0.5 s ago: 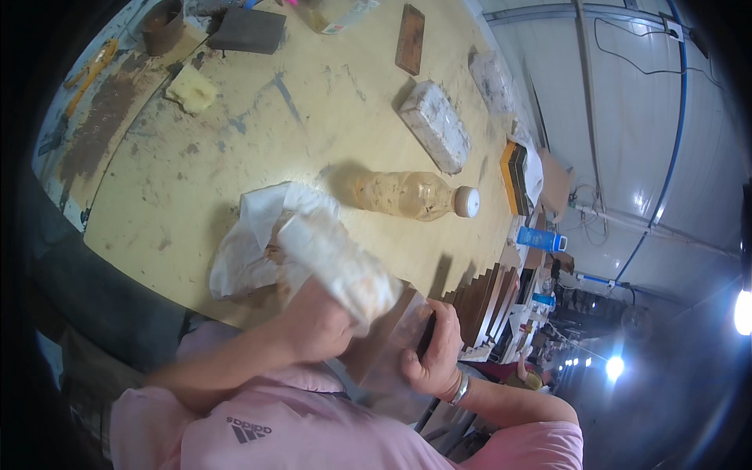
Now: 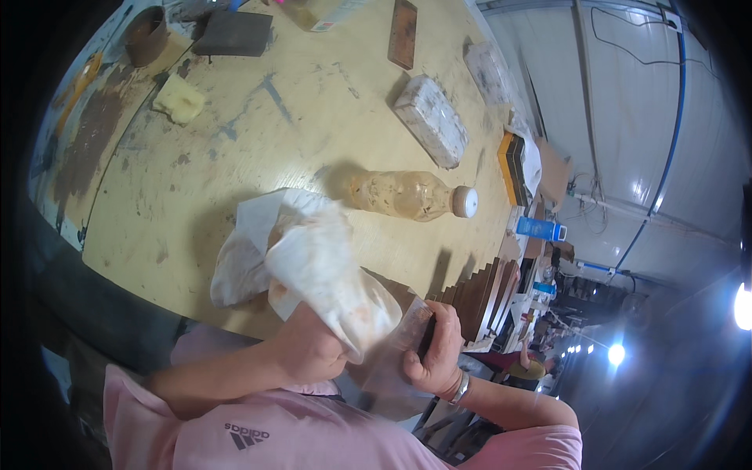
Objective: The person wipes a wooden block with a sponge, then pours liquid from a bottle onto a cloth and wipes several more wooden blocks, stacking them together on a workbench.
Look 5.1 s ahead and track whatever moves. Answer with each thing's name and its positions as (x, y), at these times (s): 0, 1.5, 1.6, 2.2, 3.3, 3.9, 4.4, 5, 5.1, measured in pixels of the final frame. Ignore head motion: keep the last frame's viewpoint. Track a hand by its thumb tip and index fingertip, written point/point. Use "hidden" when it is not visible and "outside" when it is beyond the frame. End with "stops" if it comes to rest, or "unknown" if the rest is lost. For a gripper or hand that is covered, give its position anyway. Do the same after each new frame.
stained white cloth: (303, 261) (291, 279) (295, 278) (297, 282) (260, 235) (260, 235) (265, 232) (275, 268) (274, 265)
stack of dark wooden blocks: (388, 341) (385, 332) (387, 331) (388, 325) (373, 312) (361, 303) (397, 330) (374, 319) (373, 320)
left hand: (361, 331)/(375, 314) (337, 370)/(349, 358) (338, 370)/(350, 357) (338, 374)/(352, 363) (328, 277)/(327, 248) (304, 266)/(317, 252) (255, 221)/(245, 185) (318, 336)/(337, 306) (313, 334)/(328, 304)
right hand: (400, 352)/(428, 300) (404, 353)/(429, 299) (404, 353)/(430, 299) (410, 348)/(433, 299) (405, 322)/(381, 313) (386, 317)/(372, 308) (456, 354)/(485, 322) (383, 368)/(433, 293) (385, 370)/(435, 293)

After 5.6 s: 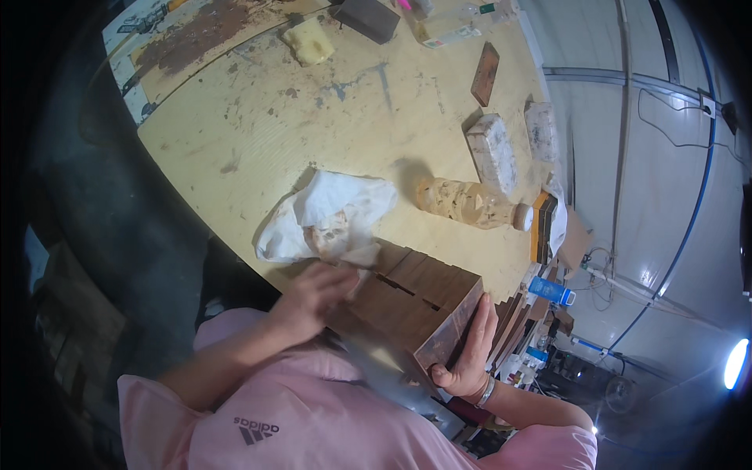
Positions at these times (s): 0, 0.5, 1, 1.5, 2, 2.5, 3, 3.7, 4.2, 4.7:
stained white cloth: (327, 223) (329, 210) (326, 203) (321, 202) (364, 210) (362, 201) (357, 211) (326, 220) (341, 218) (355, 234)
stack of dark wooden blocks: (405, 311) (405, 310) (414, 316) (414, 316) (414, 316) (414, 316) (414, 316) (414, 316) (408, 318) (422, 329)
white-capped bottle of amber liquid: (472, 204) (472, 204) (473, 205) (490, 206) (485, 208) (489, 206) (480, 189) (482, 214) stops
left hand: (348, 309)/(366, 292) (314, 241)/(333, 219) (276, 177)/(300, 147) (327, 158)/(324, 167) (373, 194)/(376, 197) (367, 203)/(382, 188) (348, 212)/(367, 190) (382, 283)/(413, 259) (367, 279)/(397, 265) (375, 314)/(405, 302)
right hand: (419, 373)/(488, 297) (434, 358)/(485, 293) (472, 218)/(480, 196) (469, 197)/(475, 178) (417, 213)/(425, 206) (423, 204)/(426, 203) (461, 189)/(465, 177) (440, 352)/(491, 297) (428, 363)/(483, 307) (426, 366)/(483, 309)

